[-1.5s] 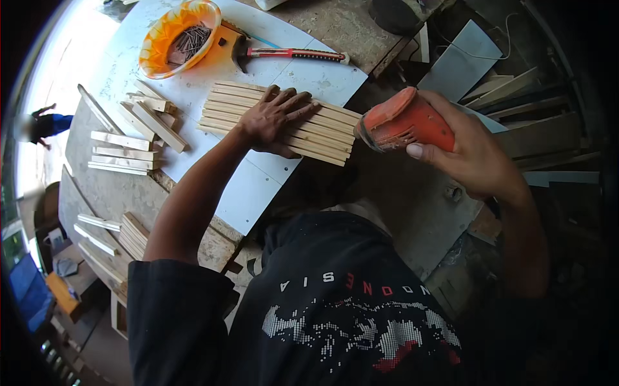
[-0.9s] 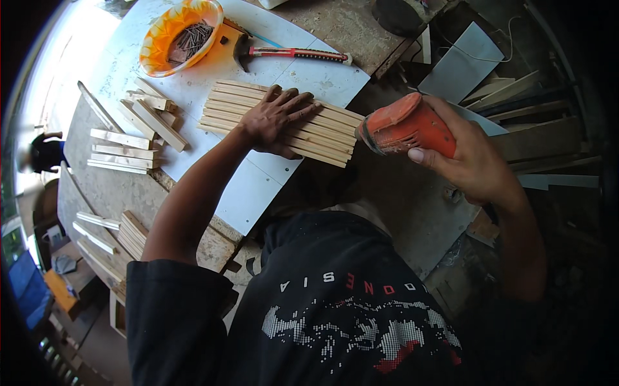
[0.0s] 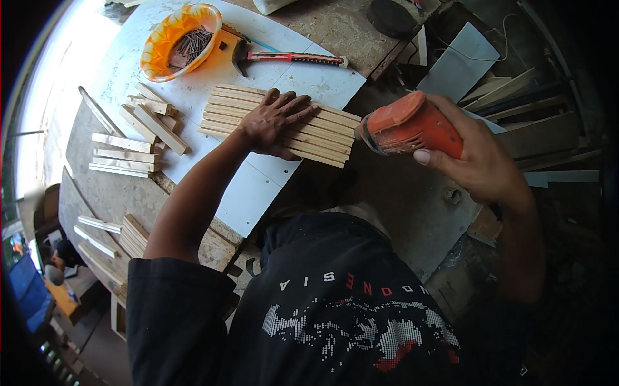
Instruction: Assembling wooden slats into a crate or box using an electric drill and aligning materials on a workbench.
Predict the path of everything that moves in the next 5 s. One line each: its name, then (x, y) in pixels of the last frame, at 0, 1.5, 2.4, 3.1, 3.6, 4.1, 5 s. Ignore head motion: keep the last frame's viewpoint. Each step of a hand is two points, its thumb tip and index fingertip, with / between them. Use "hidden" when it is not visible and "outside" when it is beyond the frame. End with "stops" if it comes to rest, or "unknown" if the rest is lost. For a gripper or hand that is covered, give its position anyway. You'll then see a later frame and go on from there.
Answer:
orange electric drill: (412, 126) (397, 139) (403, 147) (394, 149) (393, 147) (385, 153) (390, 162)
right hand: (414, 154)/(417, 103) (400, 165)/(404, 116) (412, 179)/(414, 122) (400, 177)/(404, 125) (400, 175)/(404, 124) (392, 176)/(397, 125) (396, 193)/(404, 135)

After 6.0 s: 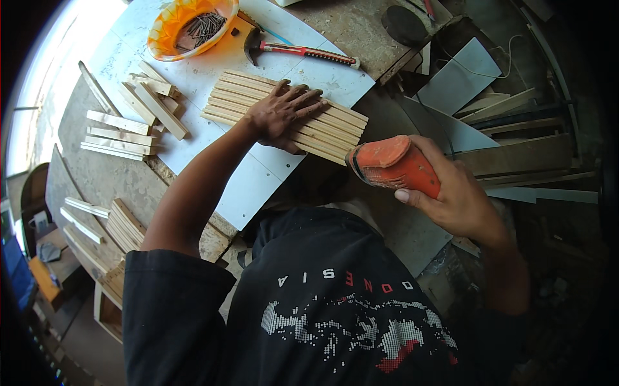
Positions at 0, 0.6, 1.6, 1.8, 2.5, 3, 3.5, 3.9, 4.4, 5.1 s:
orange electric drill: (394, 165) (410, 165) outside outside outside stops
wide bundle of wooden slats: (283, 116) (282, 114) (299, 107) (283, 122) (245, 155) (163, 268) (139, 261) (144, 256) stops
left hand: (296, 150)/(329, 102) (295, 153)/(327, 102) (319, 152)/(326, 95) (308, 150)/(288, 99) (278, 148)/(222, 124) (188, 239)/(145, 253) (160, 236)/(125, 244) (167, 234)/(130, 241) (160, 228)/(125, 241) (148, 115)/(119, 142)
right hand: (401, 191)/(409, 138) (417, 198)/(424, 139) (434, 12)/outside outside outside outside (381, 4)/outside (369, 12)/(376, 3) (358, 19)/(365, 10) unknown

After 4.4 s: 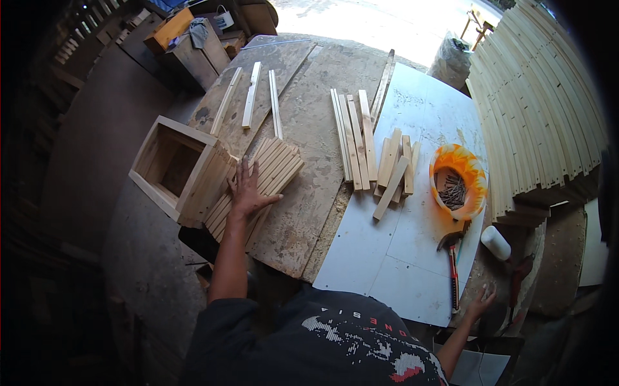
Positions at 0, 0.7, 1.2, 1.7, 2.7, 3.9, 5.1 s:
narrow bundle of wooden slats: (354, 138) (355, 135) (347, 202) (371, 268) (393, 282) stops
left hand: (281, 199)/(256, 158) (375, 160)/(344, 133) (359, 226)/(342, 204) (375, 292)/(351, 269) (391, 297)/(371, 283) (399, 310)/(376, 291) (392, 309)/(377, 293)

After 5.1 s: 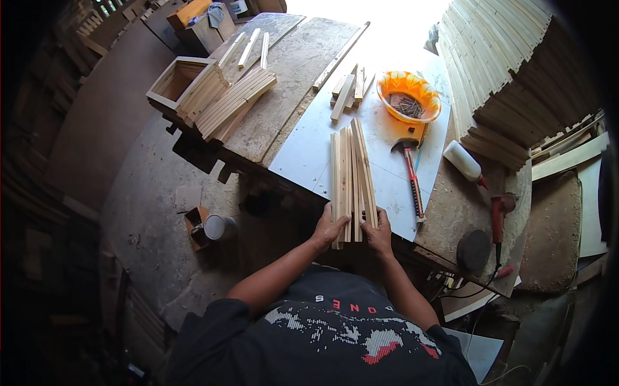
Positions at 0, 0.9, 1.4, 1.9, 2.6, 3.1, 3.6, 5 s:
orange electric drill: (501, 207) (501, 207) (501, 207) (501, 207) (501, 207) (501, 207) (501, 207) (513, 232)
narrow bundle of wooden slats: (351, 183) (358, 181) (365, 188) (367, 193) (365, 187) (364, 189) (358, 190) (358, 189)
left hand: (350, 215)/(337, 202) (344, 211)/(344, 194) (350, 206)/(383, 178) (344, 200)/(384, 192) (345, 192)/(381, 188) (344, 193)/(380, 189) (338, 196)/(378, 190) (337, 200)/(376, 191)
right hand: (360, 220)/(367, 208) (352, 230)/(383, 207) (360, 244)/(394, 225) (367, 250)/(387, 254) (368, 244)/(385, 247) (368, 254)/(383, 248) (405, 269)/(417, 269) (499, 256)/(528, 237)

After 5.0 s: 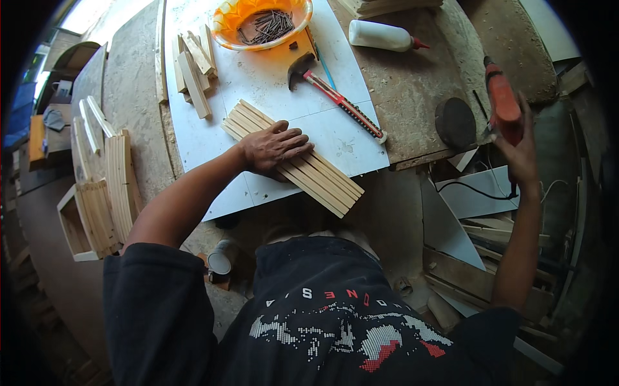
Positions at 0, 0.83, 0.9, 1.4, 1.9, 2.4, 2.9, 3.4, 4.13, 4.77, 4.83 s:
orange electric drill: (503, 101) (420, 243) (420, 244) (419, 243) (417, 243) (415, 239) (413, 234) (412, 215) (407, 212) (424, 224) (421, 229)
left hand: (284, 183)/(312, 143) (289, 175)/(319, 135) stops
right hand: (497, 133)/(518, 94) (421, 278)/(442, 239) (420, 277)/(440, 238) (419, 276)/(440, 236) (417, 276)/(439, 235) (415, 271)/(436, 230) (413, 266)/(434, 225) (408, 249)/(424, 199) (401, 245)/(416, 193) (416, 261)/(434, 210) (416, 267)/(434, 212)

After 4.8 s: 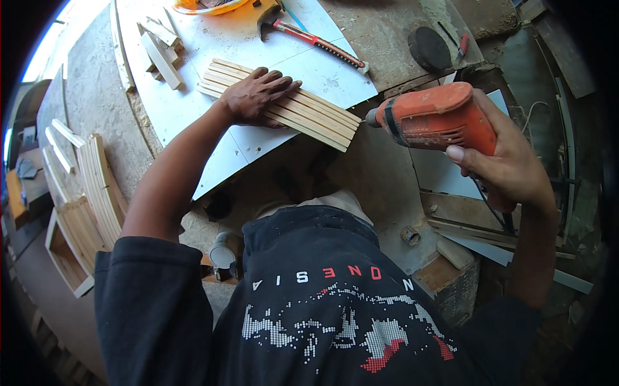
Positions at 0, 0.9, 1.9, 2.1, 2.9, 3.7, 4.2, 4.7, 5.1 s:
orange electric drill: (437, 119) (414, 124) (408, 123) (401, 122) (414, 136) (408, 134) (400, 133) (415, 143) (408, 143)
right hand: (450, 151)/(444, 100) (421, 153)/(421, 104) (413, 149)/(416, 110) (404, 146)/(410, 111) (422, 168)/(421, 120) (414, 164)/(415, 116) (402, 163)/(407, 126) (424, 175)/(426, 126) (414, 174)/(417, 126)

